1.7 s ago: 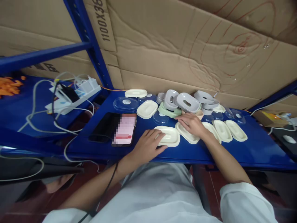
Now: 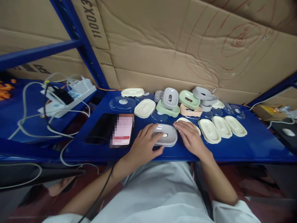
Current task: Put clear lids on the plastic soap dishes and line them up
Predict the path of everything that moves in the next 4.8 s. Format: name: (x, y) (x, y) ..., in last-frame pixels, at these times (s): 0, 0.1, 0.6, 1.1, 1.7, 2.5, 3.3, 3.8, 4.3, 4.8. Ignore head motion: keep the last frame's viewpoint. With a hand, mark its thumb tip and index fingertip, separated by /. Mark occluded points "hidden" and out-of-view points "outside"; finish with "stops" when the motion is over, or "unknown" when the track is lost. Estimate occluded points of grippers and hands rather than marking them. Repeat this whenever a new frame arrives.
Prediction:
gray slotted soap dish: (165, 134) (164, 138) (160, 141) (165, 145) (157, 134) (166, 144) (167, 146) (261, 127) (249, 128) (249, 128)
clear plastic lid: (160, 116) (160, 116) (166, 121) (159, 120) (157, 131) (166, 141) (167, 144) (260, 125) (249, 127) (249, 127)
cream soap dish base: (189, 126) (189, 126) (189, 126) (189, 126) (189, 126) (189, 126) (189, 126) (189, 126) (188, 128) (161, 138)
left hand: (161, 145)/(163, 135) (160, 149)/(161, 139) (155, 154)/(158, 144) (159, 156)/(164, 145) (157, 144)/(157, 126) (161, 155)/(166, 141) (162, 162)/(165, 134) (163, 152)/(170, 140) (162, 151)/(169, 138) (162, 150)/(166, 141)
right hand: (180, 132)/(172, 124) (178, 128)/(165, 121) (163, 129)/(163, 121) (163, 129)/(158, 120) (160, 146)/(154, 134) (153, 101)/(149, 100) (170, 161)/(166, 142) (253, 123)/(268, 123) (187, 141)/(185, 130) (168, 121)/(166, 112)

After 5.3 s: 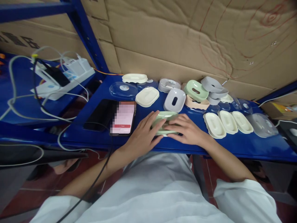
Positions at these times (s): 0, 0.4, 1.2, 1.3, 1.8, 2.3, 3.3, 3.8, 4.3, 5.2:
green slotted soap dish: (166, 122) (167, 126) (171, 134) (171, 134) (171, 134) (170, 134) (173, 135) (295, 142) (273, 133) (272, 134)
clear plastic lid: (148, 85) (148, 85) (150, 90) (152, 92) (157, 90) (170, 131) (173, 132) (296, 139) (273, 131) (273, 132)
gray slotted soap dish: (175, 101) (174, 104) (174, 108) (174, 108) (174, 108) (174, 108) (174, 108) (174, 108) (174, 108) (166, 124)
left hand: (161, 135)/(166, 121) (161, 136)/(166, 127) (164, 144)/(170, 134) (164, 144)/(170, 134) (164, 143)/(169, 129) (163, 144)/(167, 122) (165, 144)/(167, 122) (163, 140)/(166, 131) (163, 140)/(168, 132) (165, 144)/(165, 134)
right hand: (168, 137)/(163, 129) (182, 115)/(173, 108) (147, 96)/(146, 86) (151, 99)/(149, 91) (159, 99)/(161, 88) (176, 146)/(173, 130) (176, 148)/(177, 131) (281, 137)/outside (272, 124)/(285, 124) (144, 95)/(138, 94)

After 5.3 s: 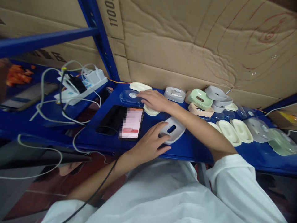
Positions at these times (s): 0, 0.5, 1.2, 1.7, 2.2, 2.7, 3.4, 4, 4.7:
cream soap dish base: (153, 108) (154, 109) (168, 120) (174, 134) (175, 137) (173, 137) hidden hidden hidden
clear plastic lid: (132, 97) (135, 97) (139, 97) (139, 97) (139, 97) (139, 97) (166, 108) (173, 128) (170, 125)
left hand: (169, 147)/(171, 140) (168, 145)/(167, 142) (170, 143)/(170, 139) (168, 140)/(168, 134) (164, 139)/(170, 135) (164, 139)/(169, 136) (167, 143)/(171, 140) (164, 139)/(169, 127) (164, 136)/(168, 127)
right hand: (142, 101)/(136, 97) (139, 104)/(136, 95) (182, 116)/(174, 109) (179, 119)/(173, 112) (177, 130)/(168, 122) (175, 141)/(166, 126) (167, 117)/(168, 110) (176, 140)/(168, 126) (175, 137)/(167, 116)

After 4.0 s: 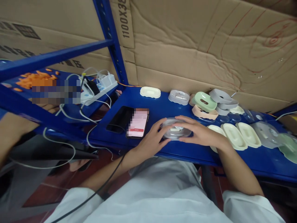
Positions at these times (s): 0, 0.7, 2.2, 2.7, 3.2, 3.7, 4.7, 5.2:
gray slotted soap dish: (176, 130) (173, 127) (171, 121) (165, 115) (161, 105) (161, 99) stops
clear plastic lid: (176, 128) (173, 125) (171, 118) (165, 113) (161, 104) (161, 97) stops
cream soap dish base: (150, 92) (150, 92) (188, 111) (185, 131) (186, 135) (178, 137) (174, 133) hidden
green slotted soap dish: (205, 102) (205, 102) (205, 102) (205, 102) (205, 102) (203, 98) (173, 124) (173, 126)
left hand: (168, 139)/(172, 127) (168, 136)/(172, 127) (167, 133)/(168, 121) (171, 142)/(177, 134) (174, 147)/(181, 139) (169, 144)/(176, 144) (168, 136)/(171, 123) (168, 136)/(171, 131)
right hand: (179, 139)/(171, 126) (178, 137)/(171, 116) (193, 121)/(190, 118) (191, 146)/(186, 143) (169, 115)/(164, 109) (191, 109)/(186, 104) (182, 129)/(179, 129) (179, 137)/(175, 135)

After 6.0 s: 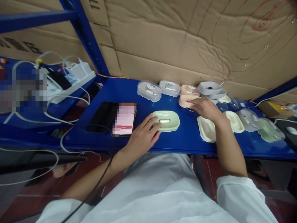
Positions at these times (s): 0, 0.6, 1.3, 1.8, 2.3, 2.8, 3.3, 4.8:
green slotted soap dish: (165, 121) (165, 121) (170, 128) (170, 128) (170, 128) (171, 129) (170, 128) (169, 127)
clear plastic lid: (191, 110) (192, 107) (192, 106) (187, 107) (187, 107) (187, 108) (170, 125) (169, 125)
peach slotted soap dish: (190, 102) (174, 105) (162, 107) stops
left hand: (159, 131)/(161, 125) (159, 131)/(162, 124) (165, 139)/(164, 135) (165, 140)/(165, 136) (165, 140)/(165, 136) (165, 139)/(166, 135) (164, 138)/(166, 120) (163, 138)/(166, 119)
right hand: (190, 107)/(186, 103) (176, 114)/(171, 108) (193, 113)/(190, 103) (189, 115)/(184, 103) (189, 115)/(184, 104) (187, 115)/(183, 103) (176, 136)/(168, 123) (177, 136)/(172, 124)

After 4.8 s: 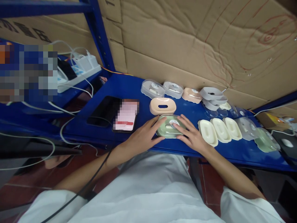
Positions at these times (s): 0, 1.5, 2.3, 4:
gray slotted soap dish: (153, 90) (153, 90) (153, 90) (158, 93)
clear plastic lid: (153, 88) (153, 88) (153, 88) (159, 91)
green slotted soap dish: (171, 127) (125, 80) (130, 80) (130, 80)
clear plastic lid: (171, 125) (125, 77) (130, 78) (130, 78)
peach slotted soap dish: (163, 107) (163, 107) (167, 124) (167, 126)
left hand: (163, 137)/(168, 119) (164, 142)/(168, 138) (163, 135)/(167, 132) (163, 136)/(165, 134)
right hand: (177, 137)/(173, 125) (129, 89)/(127, 74) (155, 96)/(153, 87) unknown

